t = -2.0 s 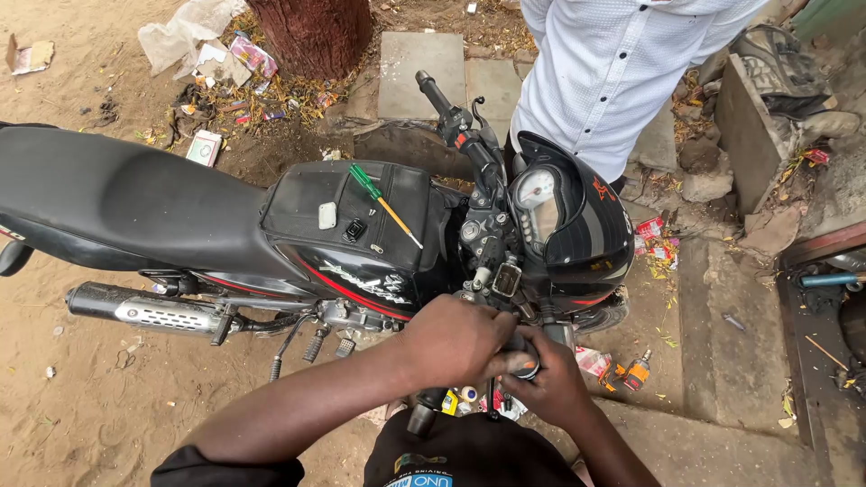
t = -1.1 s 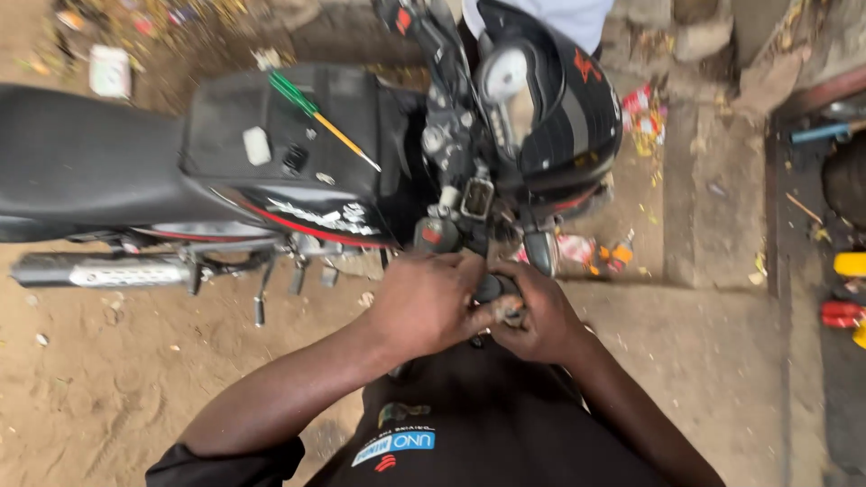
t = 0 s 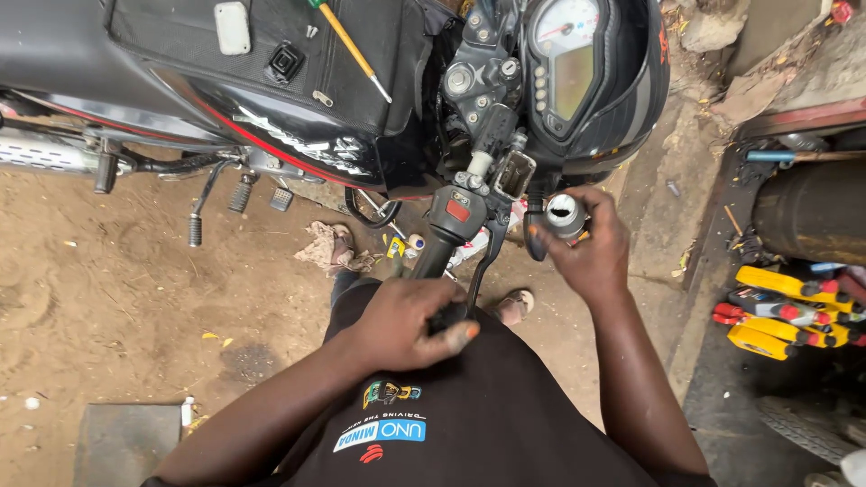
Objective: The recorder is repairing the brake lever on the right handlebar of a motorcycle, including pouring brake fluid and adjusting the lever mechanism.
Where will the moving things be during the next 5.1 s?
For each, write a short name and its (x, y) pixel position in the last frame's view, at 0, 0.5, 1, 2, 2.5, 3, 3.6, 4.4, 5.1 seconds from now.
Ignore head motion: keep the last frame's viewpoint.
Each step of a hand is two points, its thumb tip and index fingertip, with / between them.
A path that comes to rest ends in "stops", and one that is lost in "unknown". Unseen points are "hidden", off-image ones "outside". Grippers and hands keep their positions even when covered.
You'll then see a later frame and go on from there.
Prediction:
grey brake fluid bottle with blue label: (566, 218) (557, 186) (557, 186) (575, 182) (582, 180) (593, 178) (598, 175) (578, 196) (605, 257)
black bottle cap: (451, 317) (457, 310) (457, 309) (459, 308) (460, 307) (460, 307) (460, 305) (484, 214) (585, 189)
left hand: (472, 333)/(459, 303) (478, 330)/(456, 307) (479, 328)/(451, 307) (483, 327)/(458, 304) (482, 327)/(459, 304) (481, 326)/(460, 301) (482, 323)/(462, 299) (491, 248)/(485, 202) (608, 239)/(548, 181)
right hand: (530, 229)/(568, 194) (541, 199)/(562, 160) (552, 198)/(566, 160) (567, 192)/(586, 156) (577, 188)/(594, 152) (588, 182)/(607, 150) (589, 179)/(613, 146) (547, 225)/(569, 166) (550, 255)/(596, 174)

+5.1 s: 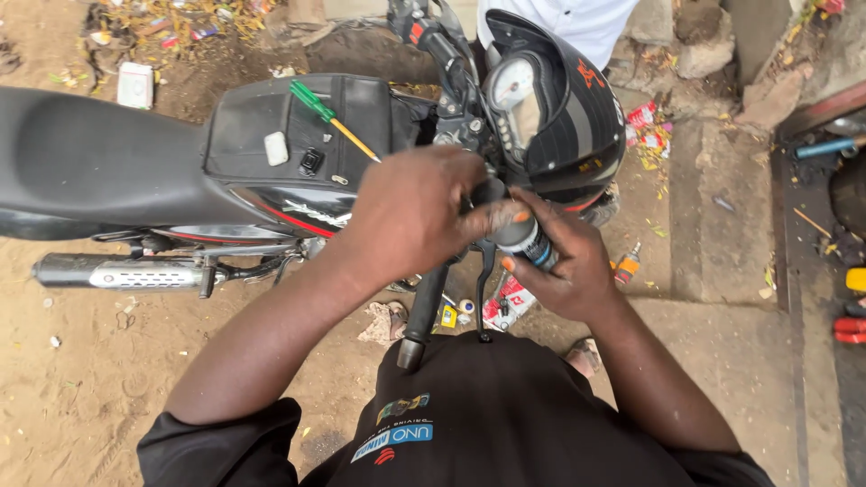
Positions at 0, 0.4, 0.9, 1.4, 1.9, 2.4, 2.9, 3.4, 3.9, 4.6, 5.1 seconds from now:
grey brake fluid bottle with blue label: (526, 241) (499, 268) (489, 281) (507, 298) (459, 319) (277, 156) (312, 118) (323, 102) stops
black bottle cap: (487, 193) (459, 237) (442, 274) (453, 299) hidden hidden hidden (315, 76) stops
dark green rag: hidden hidden hidden hidden hidden hidden hidden hidden (489, 312) (604, 349) (591, 346)
left hand: (511, 223)/(462, 194) (470, 263)/(459, 210) (462, 299)/(434, 267) (456, 326)/(471, 276) (454, 319)/(426, 296) (300, 99)/(263, 100) (319, 90)/(291, 89) (301, 89)/(267, 73) (506, 317)/(495, 267) (439, 285)/(494, 301) (438, 293)/(480, 306)
right hand: (509, 258)/(519, 189) (501, 297)/(490, 236) (478, 309)/(489, 249) (491, 298)/(487, 260) (463, 333)/(451, 306) (517, 293)/(510, 241) (549, 301)/(547, 275) (528, 306)/(529, 286) (484, 332)/(471, 283) (624, 344)/(608, 322) (605, 341)/(589, 322)

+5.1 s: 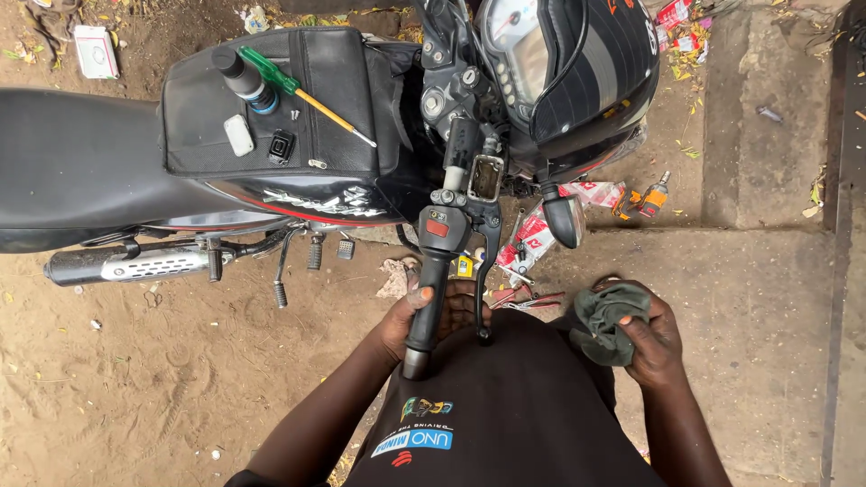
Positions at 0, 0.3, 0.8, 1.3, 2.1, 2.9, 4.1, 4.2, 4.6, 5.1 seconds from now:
dark green rag: (608, 322) (593, 323) (585, 322) (577, 327) (544, 331) (529, 336) (496, 329) (508, 328) (483, 323) (479, 323)
left hand: (426, 291)/(480, 289) (424, 292)/(486, 291) (424, 292)/(488, 289) (426, 292)/(486, 289) (433, 293)/(462, 278) (418, 283)/(483, 276) (438, 283)/(432, 263) stops
right hand: (623, 318)/(606, 293) (605, 321)/(589, 298) (595, 321)/(581, 294) (586, 328)/(570, 299) (562, 309)/(524, 304) (528, 319)/(524, 318) (478, 310)/(475, 310) (491, 311)/(488, 313) (469, 306)/(462, 302) (465, 304)/(461, 303)

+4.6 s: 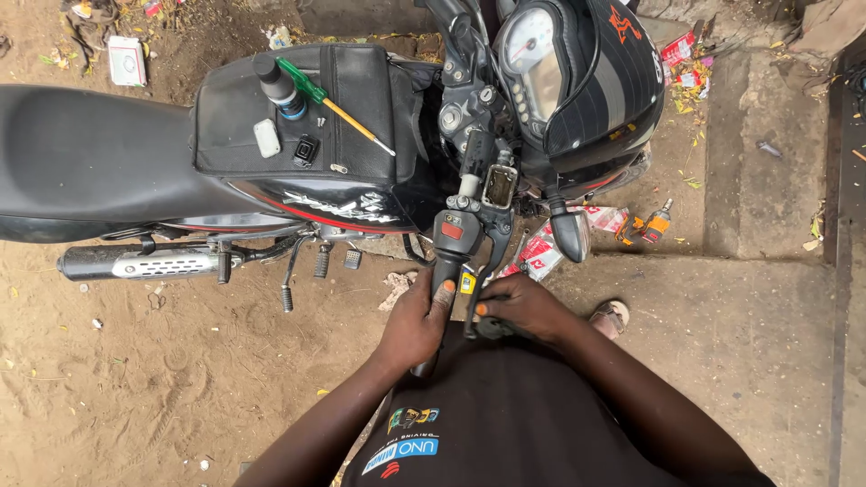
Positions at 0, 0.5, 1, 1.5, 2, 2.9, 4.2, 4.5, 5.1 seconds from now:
dark green rag: (492, 327) (488, 327) (488, 325) (490, 324) (488, 321) (501, 322) (535, 319) (581, 327) (579, 329)
black brake lever: (480, 280) (478, 279) (480, 277) (482, 276) (478, 276) (489, 278) (502, 281) (494, 275) (479, 271)
left hand: (449, 284)/(440, 267) (450, 284)/(441, 268) (451, 284)/(442, 268) (450, 283)/(441, 266) (451, 282)/(445, 266) (456, 283)/(448, 268) (453, 278)/(485, 272) (447, 278)/(493, 281) (448, 274)/(476, 288)
right hand: (480, 310)/(472, 307) (475, 307)/(471, 307) (478, 307)/(475, 307) (479, 307)/(474, 303) (476, 304)/(471, 299) (488, 305)/(488, 297) (520, 299)/(517, 292) (564, 290)/(557, 290) (575, 294)/(566, 297)

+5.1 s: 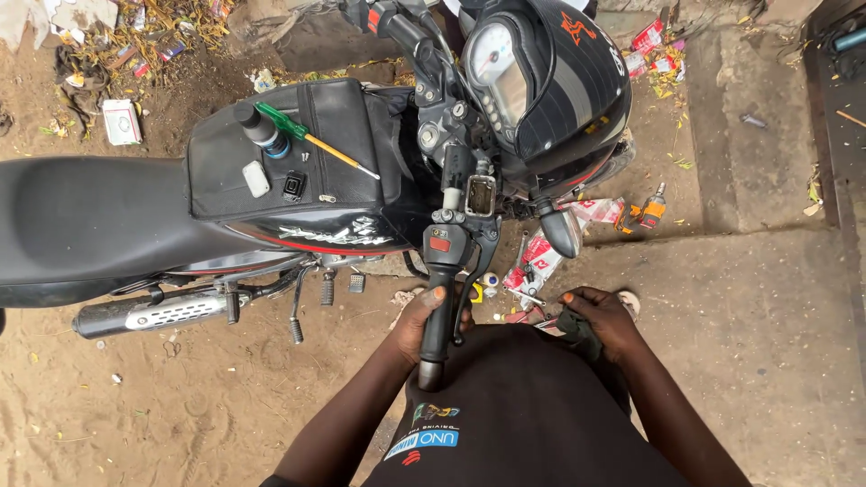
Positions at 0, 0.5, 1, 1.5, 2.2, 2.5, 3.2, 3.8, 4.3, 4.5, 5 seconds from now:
dark green rag: (576, 331) (573, 331) (556, 345) (552, 342) (548, 323) (523, 342) (504, 328) (494, 327) (497, 325) (527, 330) (526, 332)
black brake lever: (468, 284) (464, 288) (466, 295) (474, 297) (459, 292) (485, 291) (462, 300) (452, 303) (450, 304) (467, 304) (464, 305)
left hand: (437, 289)/(469, 301) (437, 293)/(466, 287) (438, 299)/(474, 290) (430, 288)/(484, 305) (438, 287)/(459, 282) (442, 287)/(463, 276) (448, 298)/(434, 277) (448, 302)/(431, 277) (450, 303)/(433, 284) (448, 302)/(429, 276) (449, 303)/(430, 275)
right hand: (568, 297)/(560, 301) (565, 302)/(558, 305) (537, 321)/(532, 319) (532, 320)/(528, 318) (531, 331)/(522, 319) (501, 319)/(498, 327) (483, 310)/(484, 313) (469, 310)/(466, 310) (470, 310)/(468, 311) (498, 315)/(496, 311) (497, 317)/(492, 315)

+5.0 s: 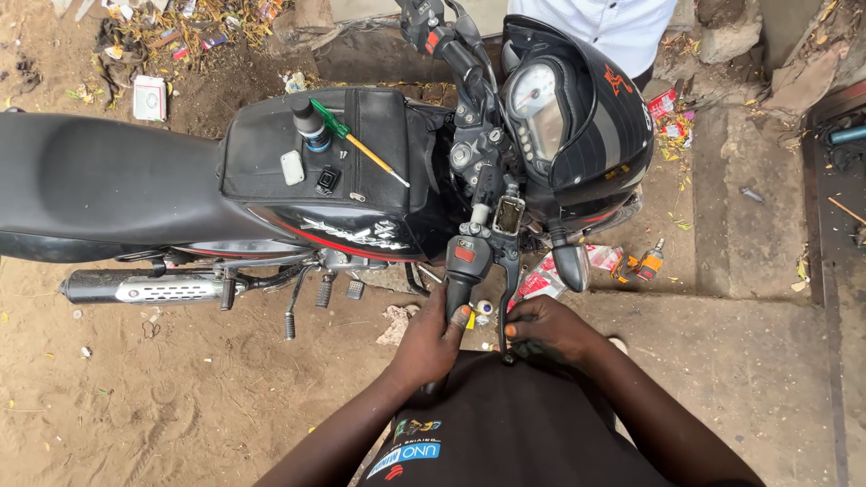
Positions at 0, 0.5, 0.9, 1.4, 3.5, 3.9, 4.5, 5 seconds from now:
dark green rag: (533, 350) (533, 348) (528, 347) (530, 347) (585, 388) (589, 381) (536, 370) (513, 359)
black brake lever: (505, 300) (505, 298) (503, 298) (507, 296) (486, 281) (486, 281) (486, 281) (476, 280)
left hand: (467, 309)/(450, 280) (467, 307)/(449, 276) (466, 307)/(450, 280) (468, 307)/(459, 291) (503, 483)/(488, 424) (507, 377)/(497, 344) (418, 325)/(411, 290) (452, 312)/(441, 285)
right hand: (507, 332)/(501, 330) (507, 328)/(503, 329) (503, 329)/(498, 326) (504, 327)/(500, 323) (575, 360)/(577, 355) (572, 361)/(572, 359) (521, 346)/(514, 338) (490, 336)/(481, 339)

